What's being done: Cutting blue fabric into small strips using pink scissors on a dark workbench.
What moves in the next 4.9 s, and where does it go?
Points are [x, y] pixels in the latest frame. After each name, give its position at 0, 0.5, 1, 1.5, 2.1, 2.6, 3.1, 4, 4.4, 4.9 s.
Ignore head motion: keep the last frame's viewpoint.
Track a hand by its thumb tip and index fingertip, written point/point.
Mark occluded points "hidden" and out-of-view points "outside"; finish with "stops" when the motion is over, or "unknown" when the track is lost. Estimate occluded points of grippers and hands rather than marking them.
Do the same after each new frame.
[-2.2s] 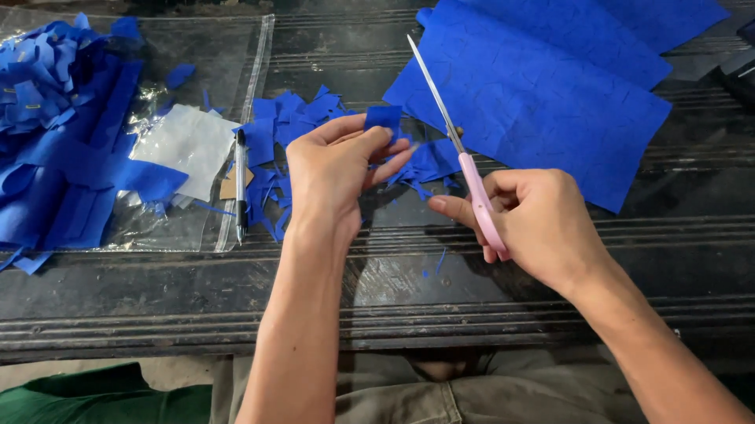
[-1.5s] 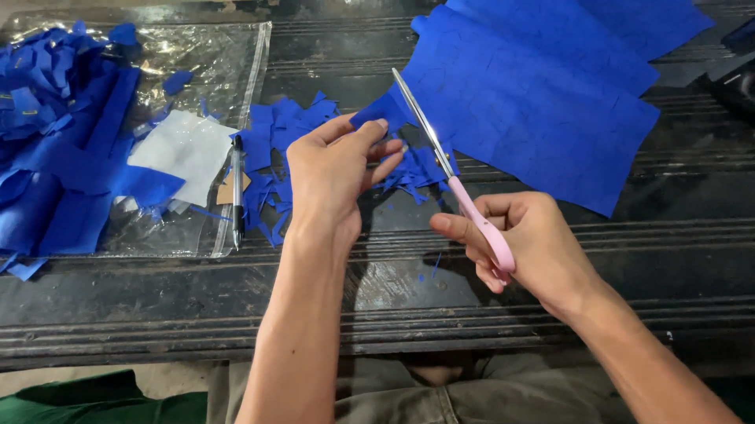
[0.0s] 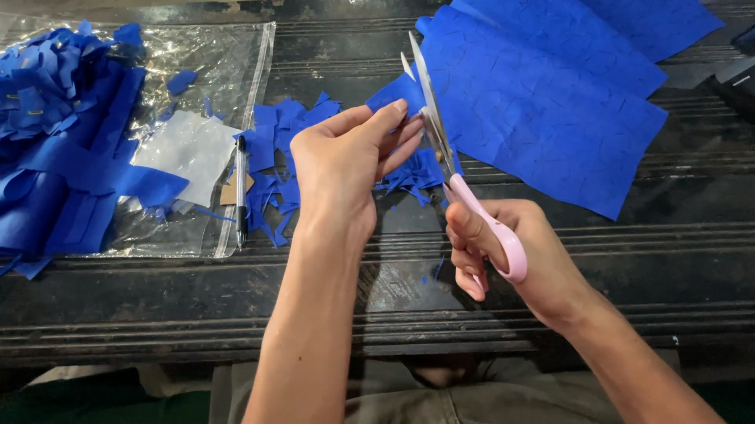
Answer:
left hand: [406, 105]/[379, 113] [404, 103]/[377, 110] [409, 105]/[380, 106] [411, 104]/[382, 107] [404, 106]/[374, 110] [399, 107]/[371, 108] [391, 107]/[383, 107] [384, 101]/[379, 100] [393, 104]/[390, 104] [396, 103]/[395, 105]
right hand: [447, 207]/[468, 252] [445, 210]/[473, 257] [448, 211]/[473, 258] [450, 216]/[479, 261] [442, 218]/[477, 263] [451, 210]/[474, 259] [460, 213]/[472, 261] [452, 228]/[470, 269] [459, 224]/[467, 271] [462, 223]/[469, 272]

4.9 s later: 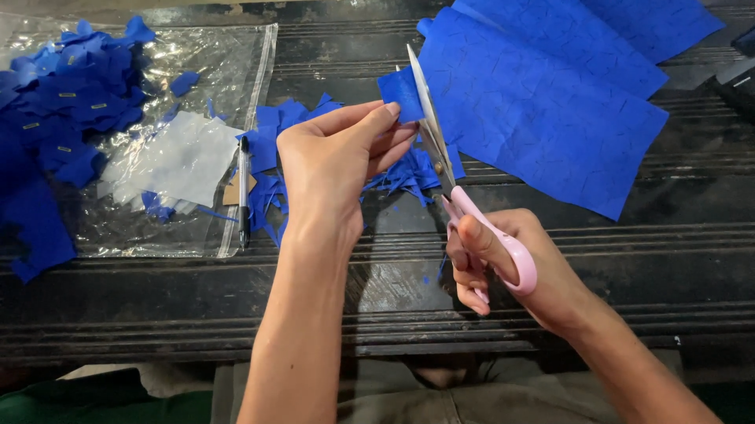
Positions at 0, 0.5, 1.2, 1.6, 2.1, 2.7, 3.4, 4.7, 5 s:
right hand: [464, 224]/[471, 273] [463, 224]/[465, 272] [461, 223]/[475, 274] [464, 224]/[477, 274] [450, 226]/[478, 266] [450, 227]/[486, 270] [446, 228]/[482, 265] [458, 226]/[485, 272] [461, 229]/[490, 266]

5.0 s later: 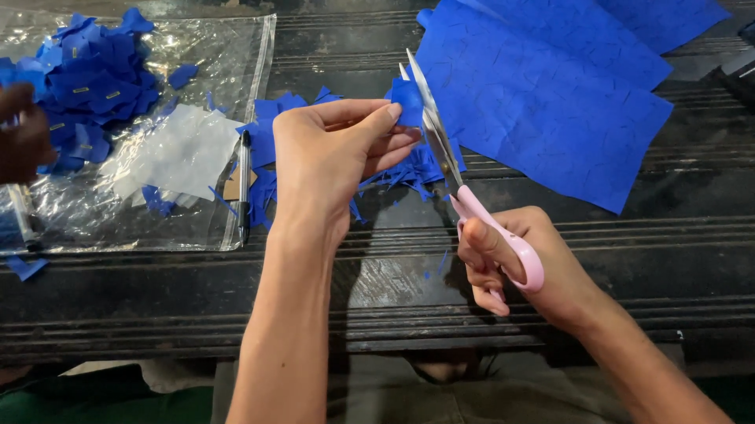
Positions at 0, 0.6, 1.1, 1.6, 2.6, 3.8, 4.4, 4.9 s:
pink-handled scissors: [457, 184] [457, 183] [456, 185] [455, 185] [467, 165] [446, 180] stops
small blue fabric piece: [406, 101] [409, 99] [406, 98] [404, 98] [394, 102] [390, 89] [402, 94] [403, 98]
left hand: [400, 107]/[401, 110] [402, 105]/[405, 110] [396, 103]/[400, 107] [395, 102]/[399, 108] [378, 110]/[383, 109] [386, 101]/[364, 82] [397, 104]/[393, 100] [396, 111]/[392, 106]
right hand: [462, 226]/[491, 263] [462, 220]/[480, 263] [458, 222]/[483, 266] [454, 223]/[489, 262] [457, 207]/[487, 251] [444, 226]/[474, 256] [448, 215]/[470, 253] [454, 220]/[473, 260]

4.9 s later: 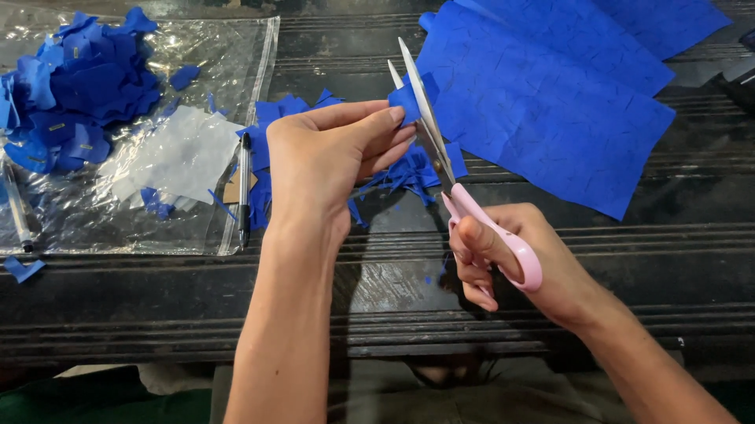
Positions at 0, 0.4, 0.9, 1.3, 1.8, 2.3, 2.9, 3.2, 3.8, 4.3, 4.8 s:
pink-handled scissors: [449, 183] [449, 182] [449, 184] [448, 186] [451, 186] [451, 187] [453, 185] [453, 188] [453, 188] [454, 189] [465, 99]
small blue fabric piece: [407, 100] [407, 100] [403, 95] [402, 101] [407, 102] [406, 105] [405, 105] [405, 106] [404, 105] [394, 98] [420, 138]
left hand: [400, 114]/[396, 109] [401, 111]/[397, 109] [393, 102]/[392, 95] [390, 100]/[390, 93] [397, 104]/[396, 103] [397, 105]/[398, 104] [398, 106]/[399, 105] [401, 107]/[399, 108] [399, 106]/[398, 105] [381, 102]/[381, 93] [410, 142]/[410, 139]
right hand: [458, 223]/[476, 264] [458, 222]/[467, 263] [455, 227]/[471, 260] [458, 230]/[471, 262] [463, 226]/[477, 267] [458, 230]/[473, 266] [466, 225]/[478, 264] [467, 227]/[479, 264] [464, 230]/[488, 265] [468, 238]/[484, 272] [431, 161]/[441, 152]

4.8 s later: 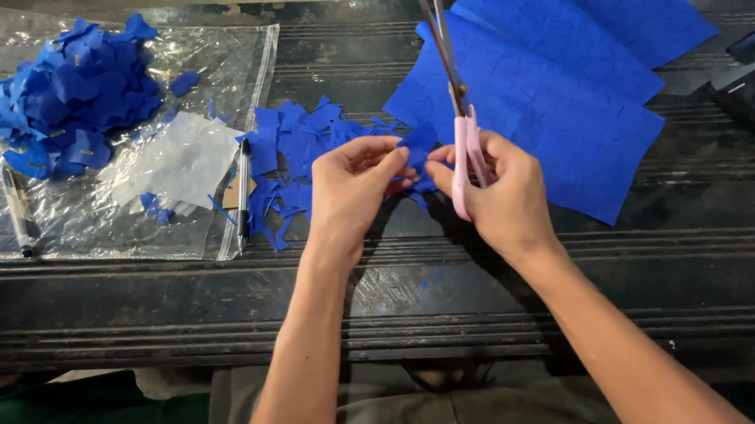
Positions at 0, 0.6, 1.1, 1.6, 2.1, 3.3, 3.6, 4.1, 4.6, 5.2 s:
pink-handled scissors: [460, 108] [449, 117] [455, 117] [453, 135] [441, 167] [450, 187] [448, 187] [447, 181] stops
small blue fabric piece: [416, 146] [420, 158] [418, 157] [404, 145] [393, 141] [390, 140] [395, 123] [397, 111] [398, 106] [402, 105]
left hand: [407, 149]/[407, 147] [413, 158]/[414, 159] [410, 159]/[409, 157] [404, 153]/[402, 150] [396, 144]/[397, 153] [395, 146]/[380, 151] [404, 130]/[398, 135] [406, 118]/[397, 126] [407, 114]/[395, 122] [411, 112]/[401, 119]
right hand: [428, 168]/[437, 160] [424, 175]/[438, 172] [421, 170]/[441, 171] [427, 194]/[445, 186] [415, 229]/[461, 236] [436, 224]/[481, 252] [439, 218]/[479, 255] [445, 209]/[466, 248] [450, 212]/[471, 254] [451, 211]/[475, 259]

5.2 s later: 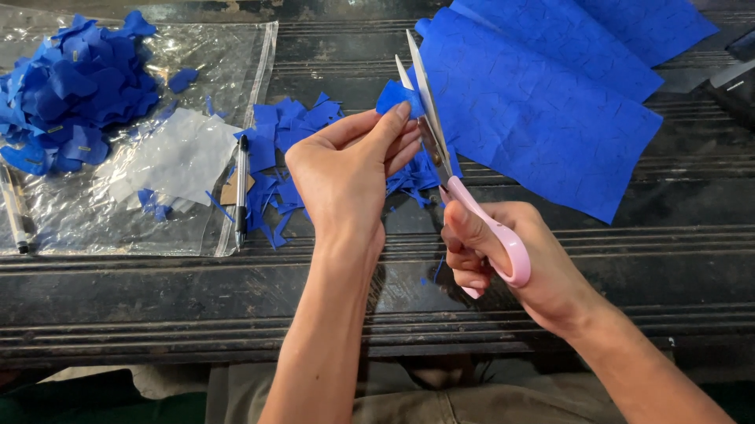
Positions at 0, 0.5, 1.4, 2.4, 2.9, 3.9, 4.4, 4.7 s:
pink-handled scissors: [447, 174] [448, 178] [460, 170] [493, 140] [476, 146] [488, 84] [486, 95] [479, 100]
small blue fabric piece: [399, 99] [401, 99] [382, 105] [332, 154] [315, 166] hidden hidden hidden
left hand: [408, 106]/[398, 113] [410, 107]/[400, 114] [391, 111]/[381, 116] [318, 160]/[327, 154] [283, 178]/[308, 159] [427, 157]/[420, 124] [394, 145]/[386, 133] [332, 162]/[348, 161]
right hand: [448, 205]/[472, 254] [445, 210]/[468, 259] [449, 207]/[469, 254] [480, 194]/[524, 219] [467, 190]/[499, 202] [445, 147]/[448, 138] [449, 160]/[452, 147] [447, 167]/[449, 150]

